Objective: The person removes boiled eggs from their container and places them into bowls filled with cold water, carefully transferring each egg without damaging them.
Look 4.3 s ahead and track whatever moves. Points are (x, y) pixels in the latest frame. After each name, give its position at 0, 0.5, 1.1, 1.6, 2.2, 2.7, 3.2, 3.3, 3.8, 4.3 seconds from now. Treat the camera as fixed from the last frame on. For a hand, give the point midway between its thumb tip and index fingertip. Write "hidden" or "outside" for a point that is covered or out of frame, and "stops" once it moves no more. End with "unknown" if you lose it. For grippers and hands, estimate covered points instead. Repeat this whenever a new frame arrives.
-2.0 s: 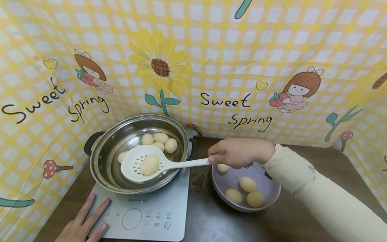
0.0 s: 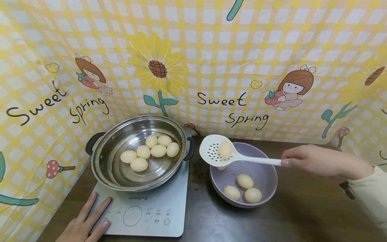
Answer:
white slotted spoon: (238, 157) (251, 161) (254, 147) (232, 138) (204, 134) (185, 146) (173, 159) (171, 160) (166, 162) (166, 163)
pale boiled egg: (226, 149) (227, 168) (218, 171) stops
pale boiled egg: (172, 149) (172, 149) (172, 149) (172, 149) (172, 149) (165, 160) (144, 176) (138, 177) (130, 175) (145, 155)
right hand: (276, 164) (286, 170) (289, 161) (269, 153) (245, 147) (218, 148) (206, 158) (204, 160) (200, 161) (205, 162)

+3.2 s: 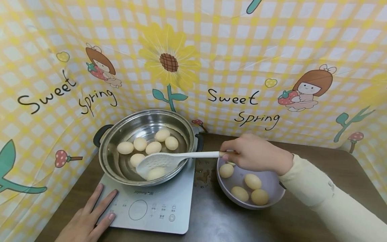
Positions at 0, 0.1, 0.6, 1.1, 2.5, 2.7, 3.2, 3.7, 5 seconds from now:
white slotted spoon: (181, 156) (180, 157) (175, 159) (175, 160) (255, 168) (261, 171) (267, 161) (264, 149) (190, 140)
pale boiled egg: (156, 173) (150, 174) (141, 172) (156, 152) (244, 160) (250, 163) (242, 169) (237, 175) (237, 175)
pale boiled egg: (172, 143) (172, 143) (172, 143) (172, 143) (172, 143) (172, 143) (172, 143) (172, 143) (161, 160)
right hand: (216, 157) (213, 159) (209, 159) (214, 161) (296, 187) (299, 192) (301, 185) (302, 177) (222, 152)

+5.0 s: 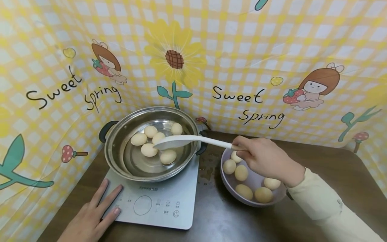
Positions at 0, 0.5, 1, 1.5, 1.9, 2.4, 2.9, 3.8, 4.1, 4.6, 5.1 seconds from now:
white slotted spoon: (195, 138) (184, 155) (177, 157) (176, 156) (178, 158) (191, 154) (216, 153) (260, 168) (264, 176) (262, 179) (254, 170)
pale boiled egg: (168, 157) (157, 171) (154, 168) (153, 164) (155, 162) (169, 155) (197, 150) (251, 161) (258, 167) (252, 151) (272, 166)
right hand: (227, 150) (218, 157) (211, 159) (212, 156) (215, 157) (230, 158) (255, 163) (298, 188) (303, 200) (301, 205) (295, 198)

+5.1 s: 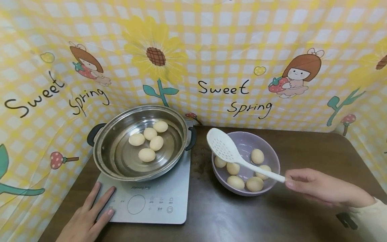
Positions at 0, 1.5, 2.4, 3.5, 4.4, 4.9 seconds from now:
white slotted spoon: (243, 162) (171, 150) (165, 157) (193, 147) (238, 146) (258, 155)
pale boiled egg: (147, 155) (146, 168) (138, 168) (171, 143) (219, 138) (241, 146)
right hand: (283, 186) (203, 161) (200, 160) (233, 151) (280, 156) (299, 167)

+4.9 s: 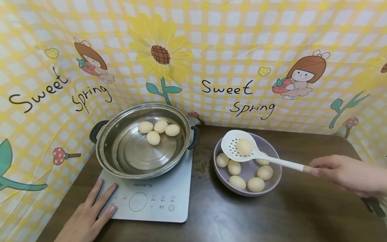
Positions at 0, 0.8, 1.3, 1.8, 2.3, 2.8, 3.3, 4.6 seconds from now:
white slotted spoon: (261, 155) (273, 138) (270, 131) (201, 126) (181, 125) (179, 133) (179, 148) (170, 153)
pale boiled egg: (244, 147) (243, 145) (249, 171) stops
pale boiled egg: (154, 138) (154, 138) (154, 138) (154, 138) (154, 138) (155, 149) (153, 170) (138, 158)
right hand: (301, 169) (307, 162) (302, 159) (237, 151) (209, 140) (210, 145) (212, 153) (207, 154)

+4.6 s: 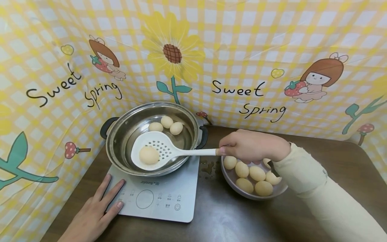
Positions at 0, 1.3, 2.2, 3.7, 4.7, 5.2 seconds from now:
white slotted spoon: (178, 152) (223, 142) (272, 153) (277, 145) (234, 133) (207, 128)
pale boiled egg: (149, 155) (207, 133) (257, 146) (257, 158) stops
right hand: (215, 155) (265, 154) (313, 176) (312, 171) (270, 160) (241, 148)

